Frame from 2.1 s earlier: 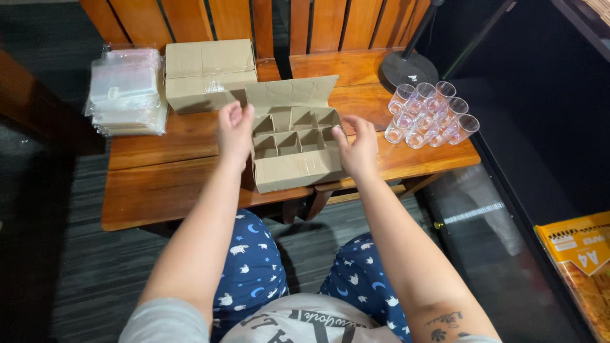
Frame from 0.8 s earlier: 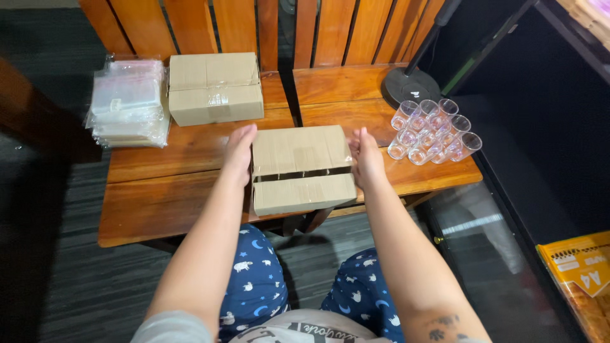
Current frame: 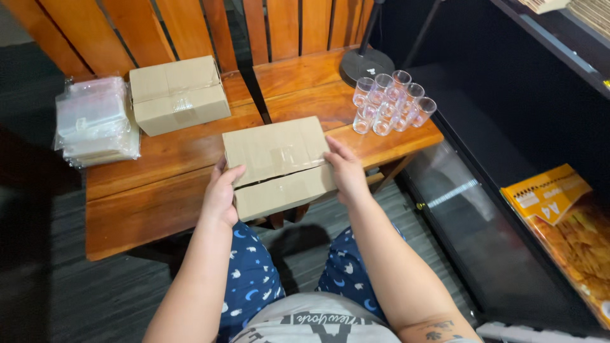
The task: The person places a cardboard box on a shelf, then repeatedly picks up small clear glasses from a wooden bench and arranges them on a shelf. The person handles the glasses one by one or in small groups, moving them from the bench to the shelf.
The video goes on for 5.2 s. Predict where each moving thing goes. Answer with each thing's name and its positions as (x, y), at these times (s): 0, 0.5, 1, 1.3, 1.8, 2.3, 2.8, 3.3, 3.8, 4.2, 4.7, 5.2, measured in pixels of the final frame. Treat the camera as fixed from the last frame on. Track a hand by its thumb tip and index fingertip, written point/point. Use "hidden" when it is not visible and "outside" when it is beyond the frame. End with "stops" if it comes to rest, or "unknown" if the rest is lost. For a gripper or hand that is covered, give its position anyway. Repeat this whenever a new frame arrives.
cardboard box with dividers: (279, 167) (336, 171) (407, 151) (437, 157) (446, 154) (475, 124) (481, 76) (465, 56) (443, 70) stops
left hand: (247, 170)/(228, 158) (305, 167)/(273, 156) (379, 162)/(341, 155) (423, 168)/(373, 167) (432, 164)/(377, 149) (434, 130)/(420, 115) (450, 70)/(444, 62) (445, 43)/(442, 39) (426, 50)/(429, 49) (425, 57)/(422, 51) (431, 58)/(425, 48) (439, 48)/(434, 38)
right hand: (326, 157)/(329, 139) (390, 170)/(396, 157) (480, 206)/(461, 199) (455, 230)/(457, 219) (448, 219)/(460, 214) (470, 178)/(476, 179) (488, 118)/(487, 124) (475, 81)/(475, 86) (452, 88)/(455, 90) (446, 93)/(451, 89) (445, 91)/(454, 84) (449, 98)/(457, 92)

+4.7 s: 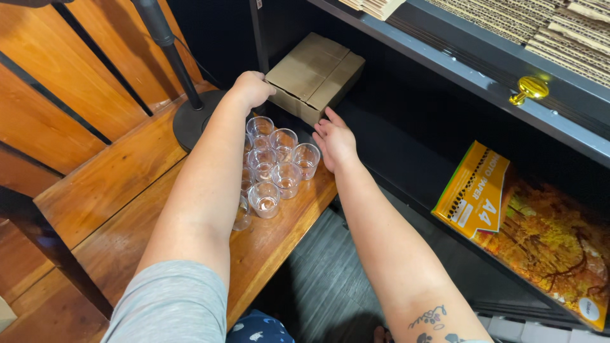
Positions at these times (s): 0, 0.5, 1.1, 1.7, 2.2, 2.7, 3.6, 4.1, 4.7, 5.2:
small clear glass: (240, 214) (240, 214) (240, 214) (240, 214) (238, 218) (251, 233) (583, 273) outside outside outside
left hand: (283, 94)/(271, 78) (282, 91)/(271, 74) (240, 272)/(239, 256) (234, 250)/(206, 216) (246, 249)/(224, 221) (264, 273)/(234, 252) (609, 328)/outside outside outside outside
right hand: (322, 128)/(329, 109) (331, 140)/(337, 122) (337, 257)/(337, 242) (241, 279)/(260, 239) (232, 266)/(249, 229) (252, 279)/(267, 253) (595, 309)/outside outside outside (589, 303)/outside

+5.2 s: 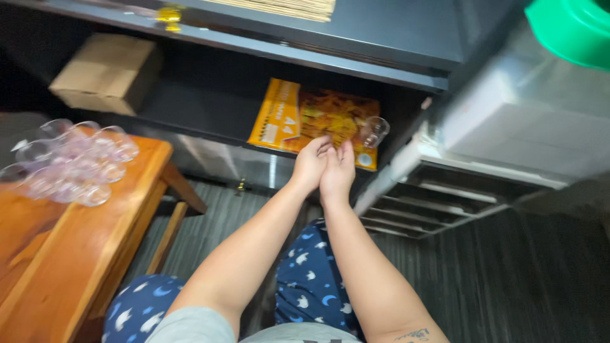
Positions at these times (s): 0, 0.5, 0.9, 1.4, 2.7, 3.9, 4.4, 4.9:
small clear glass: (88, 193) (88, 193) (88, 193) (83, 189) (90, 193) (208, 153) (343, 150) (366, 152)
left hand: (343, 145)/(339, 129) (187, 195)/(189, 177) (64, 212)/(45, 199) (66, 221)/(35, 198) (86, 219)/(58, 203) (204, 190)/(180, 158) (335, 180)/(333, 145) (367, 173)/(362, 152)
right hand: (329, 150)/(348, 137) (171, 187)/(172, 167) (68, 216)/(94, 182) (59, 229)/(70, 185) (81, 222)/(81, 188) (209, 187)/(213, 154) (338, 176)/(357, 153) (364, 170)/(384, 152)

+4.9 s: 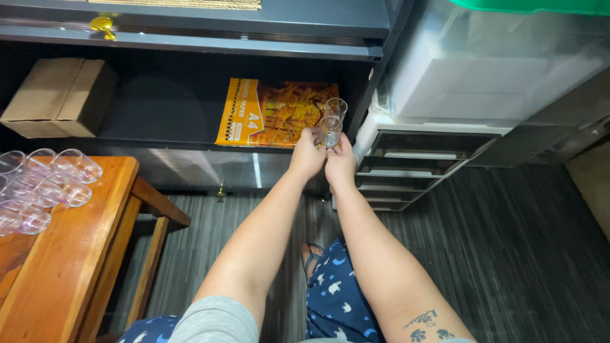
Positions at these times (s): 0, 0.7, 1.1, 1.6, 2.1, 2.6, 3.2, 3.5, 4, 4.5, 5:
left hand: (329, 147)/(322, 129) (338, 141)/(334, 121) (337, 143)/(331, 119) (299, 169)/(288, 152) (245, 199)/(239, 189) (230, 150)/(204, 136) (218, 134)/(208, 129) (220, 132)/(214, 129) (215, 138)/(196, 133) (222, 182)/(213, 169) (189, 188)/(182, 181)
right hand: (327, 146)/(344, 125) (332, 142)/(349, 125) (331, 144)/(347, 129) (314, 155)/(321, 151) (279, 172)/(280, 171) (315, 146)/(316, 150) (319, 140)/(318, 144) (322, 138)/(321, 139) (313, 145)/(313, 149) (278, 118)/(287, 101) (308, 107)/(317, 96)

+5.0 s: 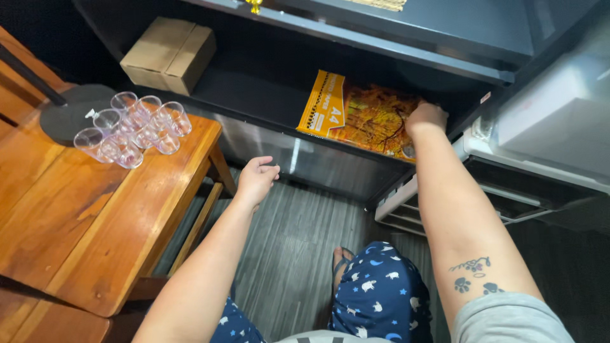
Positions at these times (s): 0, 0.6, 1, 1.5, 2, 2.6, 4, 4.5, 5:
small clear glass: (123, 152) (123, 152) (123, 152) (123, 152) (123, 148) (158, 152) (387, 130) (390, 126) (399, 120)
left hand: (282, 169)/(273, 160) (276, 170)/(267, 161) (211, 142)/(202, 129) (95, 160)/(76, 150) (115, 162)/(93, 150) (152, 175)/(132, 167) (399, 137)/(387, 127) (403, 139)/(395, 123) (413, 134)/(406, 118)
right hand: (412, 119)/(420, 110) (401, 116)/(407, 98) (269, 124)/(266, 109) (127, 170)/(133, 147) (113, 173)/(126, 142) (153, 179)/(160, 150) (382, 155)/(405, 132) (386, 149)/(403, 130) (396, 138)/(416, 122)

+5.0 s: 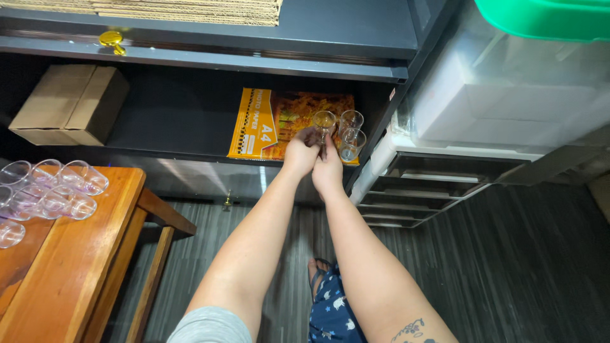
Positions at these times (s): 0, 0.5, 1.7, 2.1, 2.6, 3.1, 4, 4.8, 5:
small clear glass: (73, 204) (73, 204) (73, 204) (73, 204) (73, 204) (70, 202) (111, 195) (275, 156) (296, 155)
left hand: (328, 141)/(320, 125) (331, 139)/(326, 122) (217, 207)/(214, 191) (51, 238)/(47, 226) (26, 235)/(6, 222) (50, 230)/(25, 215) (96, 223)/(80, 215) (271, 178)/(261, 166) (295, 175)/(285, 164)
right hand: (314, 148)/(332, 127) (313, 142)/(333, 124) (217, 218)/(215, 201) (117, 255)/(113, 243) (59, 219)/(67, 200) (54, 224)/(57, 197) (101, 221)/(103, 198) (273, 181)/(280, 160) (295, 175)/(305, 156)

